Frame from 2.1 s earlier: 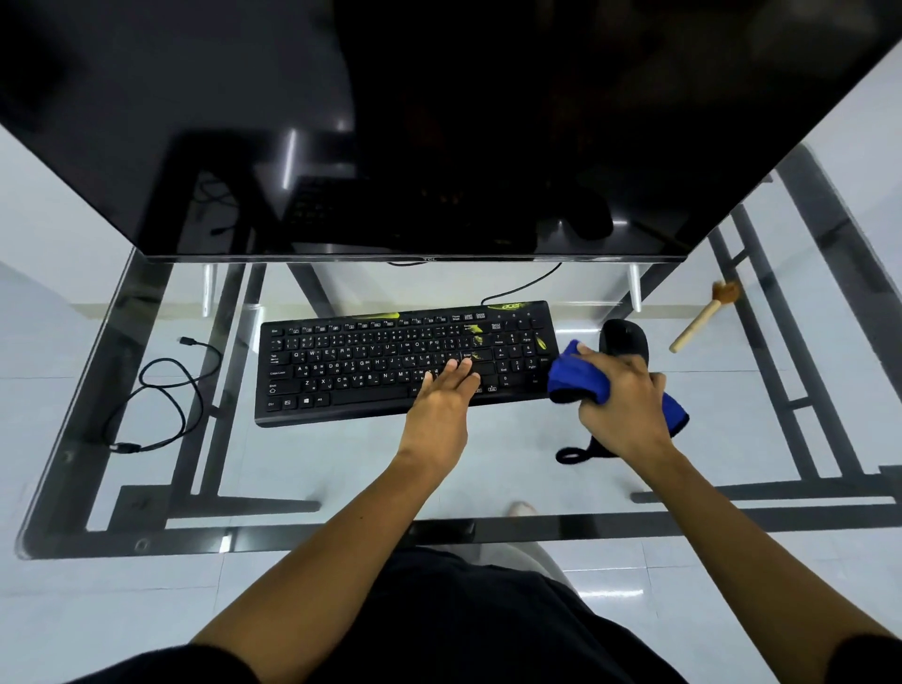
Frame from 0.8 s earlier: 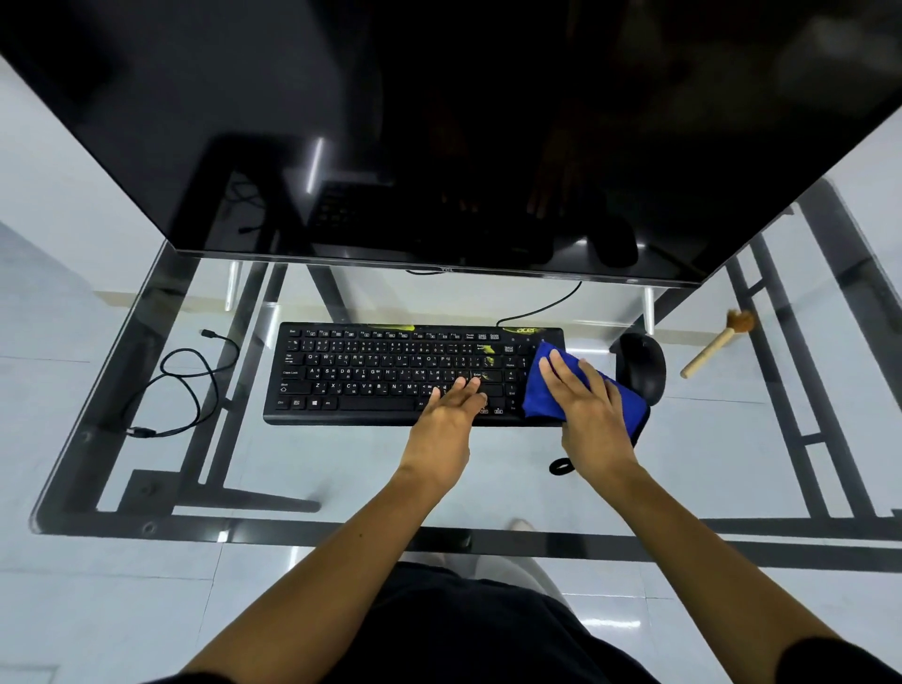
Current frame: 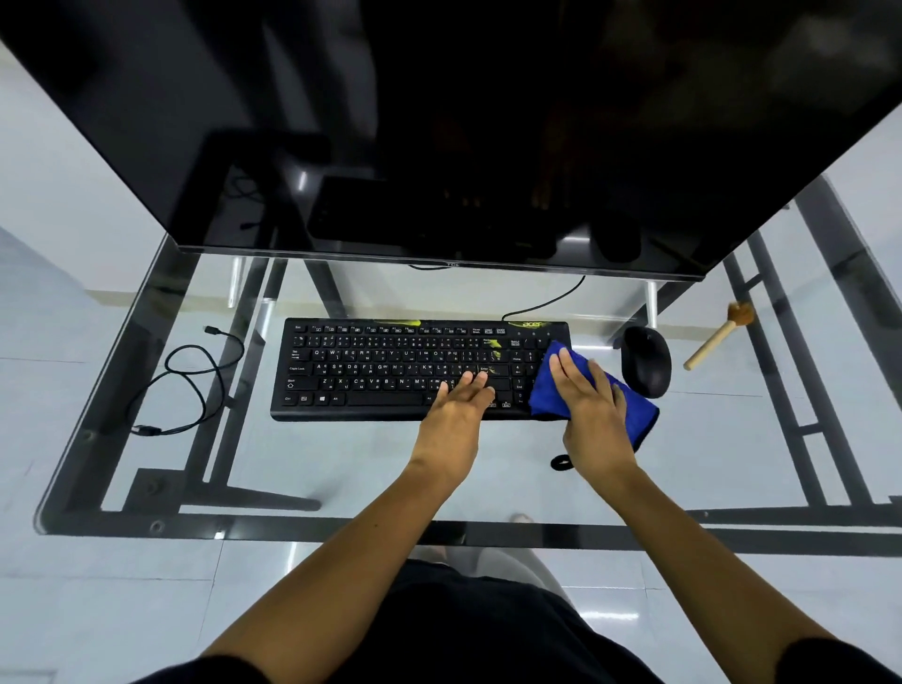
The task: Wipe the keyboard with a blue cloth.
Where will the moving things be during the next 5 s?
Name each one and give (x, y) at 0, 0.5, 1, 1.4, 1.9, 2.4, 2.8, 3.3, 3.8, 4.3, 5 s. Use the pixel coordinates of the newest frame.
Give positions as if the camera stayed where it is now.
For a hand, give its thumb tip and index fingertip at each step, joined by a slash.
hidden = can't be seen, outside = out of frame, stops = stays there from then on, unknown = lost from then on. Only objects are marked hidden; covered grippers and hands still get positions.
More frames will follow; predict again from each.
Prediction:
blue cloth with black backing: (589, 395) (627, 407) (616, 409) (612, 409) (628, 432) (612, 392) (614, 427) (600, 387) (600, 403) (616, 407) (602, 391)
right hand: (589, 420)/(567, 347) (625, 425)/(605, 359) (603, 431)/(569, 373) (594, 417)/(571, 353) (622, 439)/(571, 387) (606, 403)/(559, 356) (612, 424)/(576, 377) (584, 365)/(586, 344) (566, 373)/(581, 359) (584, 356)/(605, 360) (564, 347)/(587, 345)

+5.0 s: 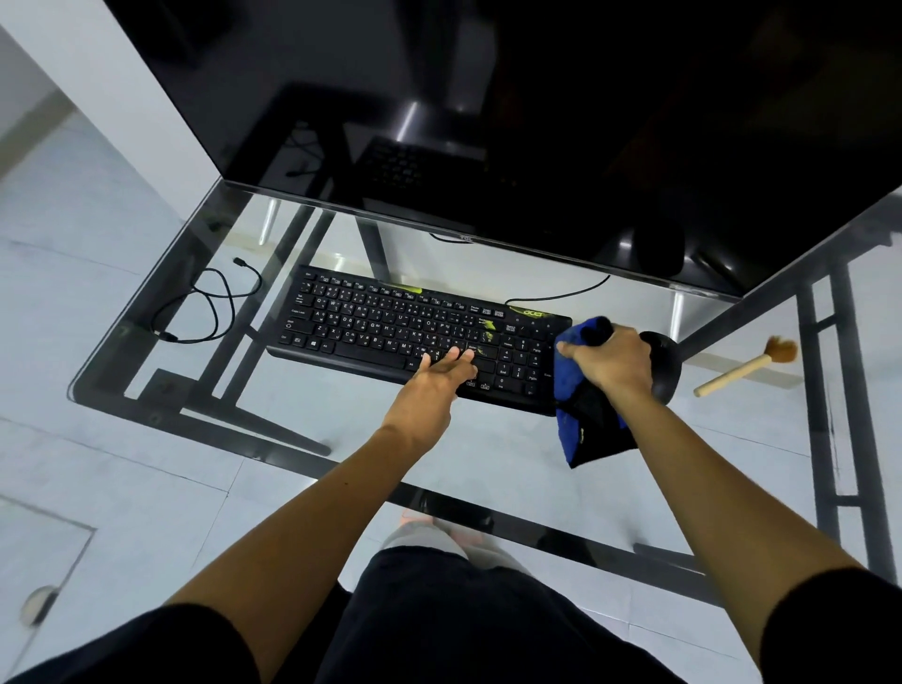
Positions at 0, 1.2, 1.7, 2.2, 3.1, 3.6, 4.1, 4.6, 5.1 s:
blue cloth with black backing: (589, 395) (591, 410) (589, 354) (579, 312) (561, 314) (563, 311) (554, 310) (575, 314) (588, 319)
right hand: (558, 342)/(586, 345) (559, 352)/(589, 355) (560, 305)/(593, 302) (557, 312)/(546, 292) (539, 309)/(528, 297) (515, 312)/(523, 293) (512, 311)/(527, 292) (539, 327)/(530, 307) (564, 323)/(541, 307)

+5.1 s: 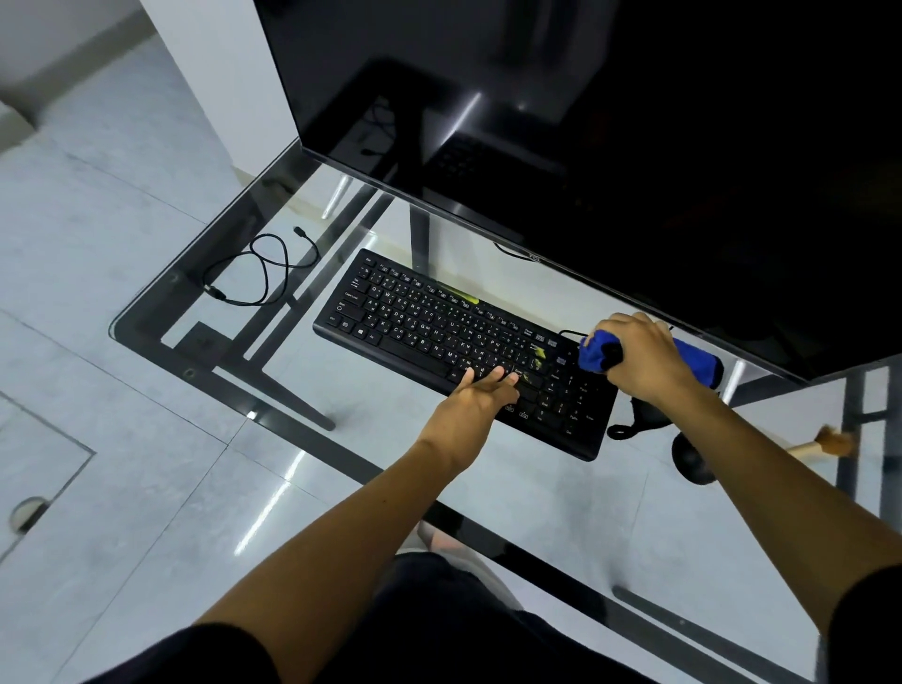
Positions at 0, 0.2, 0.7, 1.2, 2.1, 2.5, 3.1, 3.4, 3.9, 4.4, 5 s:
blue cloth with black backing: (643, 368) (643, 366) (657, 371) (617, 354) (657, 378) (632, 358) (472, 324) (385, 299) (366, 249) (389, 215) (354, 181)
left hand: (467, 407)/(519, 380) (468, 409)/(520, 382) (466, 407)/(520, 380) (464, 410)/(517, 382) (469, 408)/(520, 378) (477, 404)/(523, 379) (477, 316)/(477, 291) (405, 284)/(387, 274) (312, 184)/(391, 225) (351, 153)/(368, 174) (387, 209)/(381, 163)
right hand: (616, 367)/(596, 345) (605, 361)/(591, 339) (628, 360)/(624, 344) (578, 334)/(589, 319) (624, 363)/(624, 346) (614, 342)/(636, 307) (496, 270)/(518, 252) (426, 262)/(439, 258) (383, 137)/(376, 134) (452, 162)/(464, 172) (447, 129)/(381, 161)

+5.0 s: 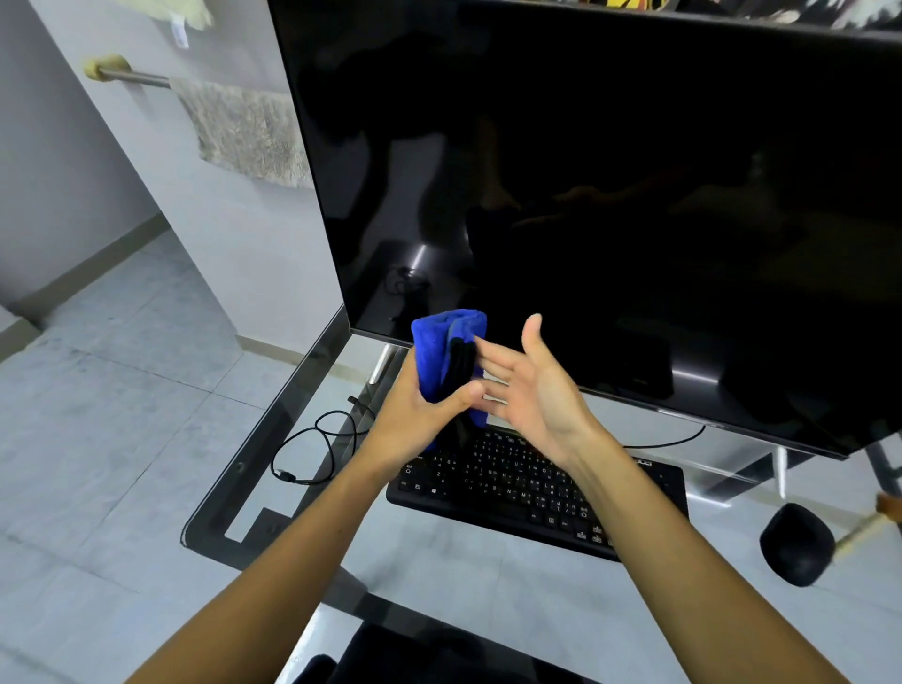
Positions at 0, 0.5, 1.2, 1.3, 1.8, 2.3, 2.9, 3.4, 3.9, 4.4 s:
blue cloth with black backing: (450, 367) (435, 421) (499, 420) (497, 421) (499, 422) (431, 406) (506, 426) (523, 413) (540, 417) (564, 422)
left hand: (482, 385)/(469, 349) (426, 392)/(433, 392) (503, 432)/(539, 415) (496, 429)/(535, 413) (498, 429)/(544, 414) (424, 421)/(470, 393) (528, 448)/(550, 412) (505, 413)/(549, 415) (529, 422)/(577, 423) (550, 433)/(601, 429)
right hand: (525, 319)/(460, 344) (527, 449)/(521, 428) (507, 520)/(518, 466) (508, 519)/(519, 464) (507, 521)/(518, 463) (506, 520)/(520, 463) (507, 523)/(519, 466) (511, 523)/(528, 463) (610, 559)/(677, 488) (601, 548)/(681, 488)

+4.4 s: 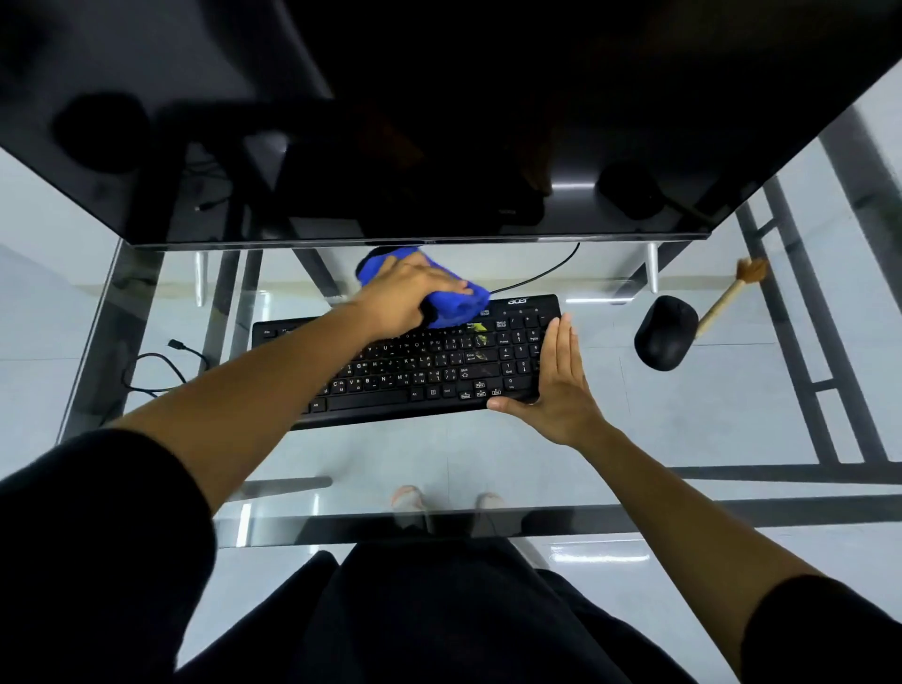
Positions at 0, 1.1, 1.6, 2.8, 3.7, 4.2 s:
blue cloth with black backing: (427, 288) (293, 308) (295, 317) (207, 382) (197, 379) (301, 334)
left hand: (414, 305)/(467, 283) (278, 332)/(330, 289) (318, 324)/(346, 282) (224, 412)/(246, 352) (213, 381)/(234, 319) (328, 358)/(348, 304)
right hand: (485, 404)/(556, 319) (483, 406)/(553, 321) (381, 415)/(395, 323) (386, 411)/(394, 326) (385, 408)/(398, 321) (383, 407)/(429, 319)

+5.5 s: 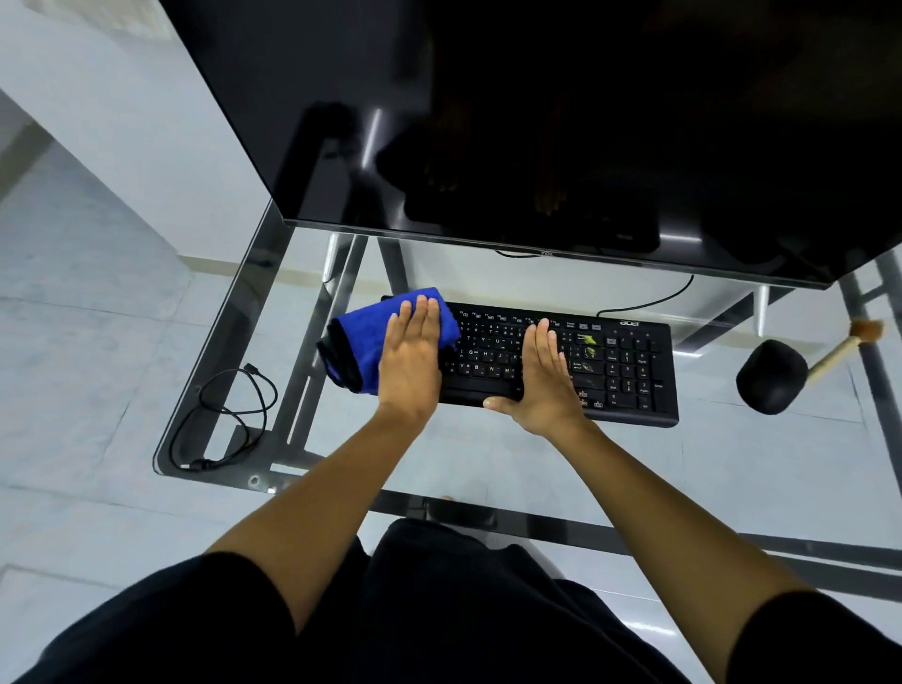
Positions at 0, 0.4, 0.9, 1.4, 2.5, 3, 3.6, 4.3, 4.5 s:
blue cloth with black backing: (386, 340) (390, 357) (444, 387) (428, 409) (527, 336) (564, 353) (551, 346) (549, 334) (547, 332)
left hand: (427, 352)/(434, 288) (393, 374)/(417, 313) (456, 412)/(483, 362) (457, 430)/(474, 358) (526, 348)/(549, 276) (597, 383)/(601, 324) (576, 380)/(591, 327) (575, 351)/(554, 311) (559, 331)/(537, 306)
right hand: (482, 399)/(536, 323) (492, 401)/(537, 324) (501, 404)/(537, 324) (509, 400)/(536, 323) (642, 389)/(648, 342) stops

